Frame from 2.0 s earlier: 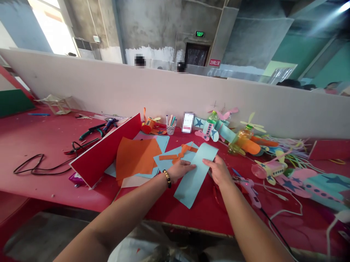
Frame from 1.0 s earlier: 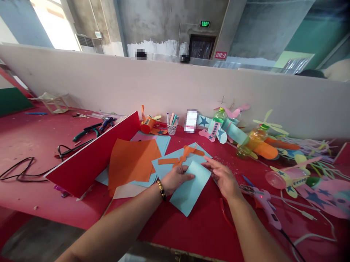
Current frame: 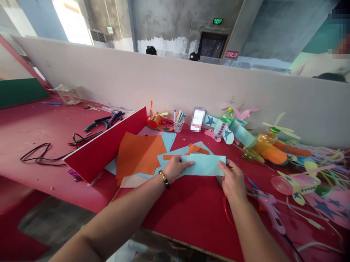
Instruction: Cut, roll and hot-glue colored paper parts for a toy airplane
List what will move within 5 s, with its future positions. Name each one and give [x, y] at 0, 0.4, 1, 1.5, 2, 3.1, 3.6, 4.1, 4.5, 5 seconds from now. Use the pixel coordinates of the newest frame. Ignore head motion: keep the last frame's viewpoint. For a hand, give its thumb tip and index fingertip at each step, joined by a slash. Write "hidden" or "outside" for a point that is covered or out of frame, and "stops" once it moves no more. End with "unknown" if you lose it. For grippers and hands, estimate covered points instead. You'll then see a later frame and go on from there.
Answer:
light blue paper strip: [203, 165] [201, 165] [201, 164] [201, 166] [197, 163] [200, 148] [199, 156] [199, 155] [205, 161] [211, 170]
left hand: [195, 162]/[194, 162] [193, 161]/[191, 160] [192, 159]/[190, 158] [192, 159]/[190, 159] [186, 152]/[184, 154] [201, 167]/[197, 163] [201, 169]/[196, 164] [201, 170]/[197, 164] [202, 179]/[202, 170] [201, 181]/[198, 177]
right hand: [220, 162]/[220, 161] [217, 165]/[216, 162] [217, 166]/[219, 168] [220, 164]/[221, 170] [214, 166]/[216, 172] [206, 164]/[206, 169] [204, 164]/[205, 171] [202, 167]/[204, 175] [211, 163]/[206, 164] [216, 161]/[213, 159]

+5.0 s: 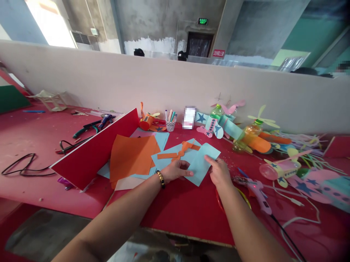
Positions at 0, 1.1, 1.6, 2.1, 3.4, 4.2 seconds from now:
light blue paper strip: [202, 164] [206, 162] [204, 160] [195, 169] [184, 158] [185, 160]
red and yellow scissors: [225, 193] [225, 193] [225, 193] [225, 193] [216, 180] [208, 181]
left hand: [193, 176]/[191, 172] [193, 170]/[189, 168] [198, 173]/[194, 170] [192, 163]/[191, 162] [181, 151]/[179, 155] [182, 153]/[180, 157]
right hand: [206, 155]/[204, 153] [215, 153]/[215, 154] [216, 152]/[215, 153] [202, 157]/[202, 157] [224, 189]/[218, 190] [212, 184]/[208, 187]

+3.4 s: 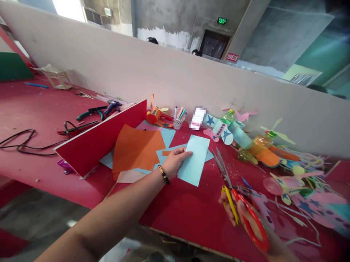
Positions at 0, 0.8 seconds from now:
red and yellow scissors: [231, 189] [222, 189]
right hand: [235, 199]/[227, 198] [222, 192]/[215, 194]

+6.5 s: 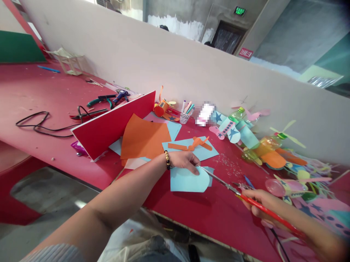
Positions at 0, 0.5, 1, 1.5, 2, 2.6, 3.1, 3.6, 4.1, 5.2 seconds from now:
light blue paper strip: [189, 180] [195, 153] [194, 150] [195, 150] [197, 148] [204, 147] [209, 146] [210, 149] [213, 149] [195, 138]
red and yellow scissors: [241, 195] [240, 192] [247, 196] [216, 157] [214, 153] [223, 154] [231, 155] [238, 159] [240, 160] hidden
left hand: [199, 177]/[193, 172] [196, 143]/[189, 147] [193, 140]/[187, 144] [195, 142]/[189, 145] [189, 133]/[192, 140] [204, 151]/[202, 146] [203, 151]/[199, 152] [200, 146]/[188, 129] [194, 142]/[193, 140] [196, 142]/[196, 144]
right hand: [240, 196]/[250, 208] [233, 203]/[236, 200] [238, 205]/[244, 205] [208, 157]/[209, 159] [203, 159]/[210, 156] unknown

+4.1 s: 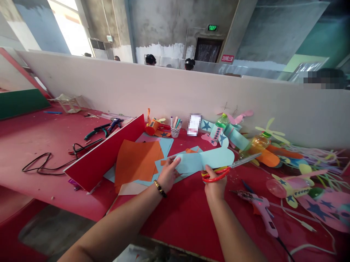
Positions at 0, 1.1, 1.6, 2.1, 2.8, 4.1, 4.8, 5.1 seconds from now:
light blue paper strip: [199, 161] [180, 154] [181, 153] [178, 153] [179, 153] [175, 153] [179, 154] [179, 154]
red and yellow scissors: [227, 168] hidden [198, 195] [195, 193] [197, 192] [196, 191] [196, 187] [195, 186]
left hand: [179, 159]/[180, 156] [181, 158]/[182, 159] [181, 159]/[182, 161] [180, 159]/[182, 159] [180, 159]/[182, 160] [180, 158]/[182, 159] [182, 160]/[183, 162] [182, 159]/[183, 162]

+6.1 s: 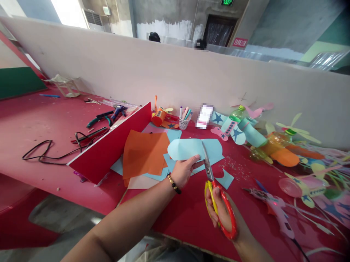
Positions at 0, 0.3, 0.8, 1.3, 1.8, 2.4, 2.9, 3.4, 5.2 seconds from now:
light blue paper strip: [191, 149] [191, 150] [190, 150] [189, 150] [189, 149] [188, 149] [186, 149] [186, 141] [183, 138]
red and yellow scissors: [214, 186] [214, 184] [214, 183] [214, 183] [214, 182] [215, 183] [216, 183] [222, 208] [222, 202]
left hand: [198, 156]/[198, 157] [199, 157]/[199, 159] [199, 157]/[199, 159] [199, 157]/[198, 160] [199, 156]/[198, 161] [199, 156]/[198, 160] [198, 155]/[197, 158] [192, 150]/[189, 149] [187, 145]/[183, 148]

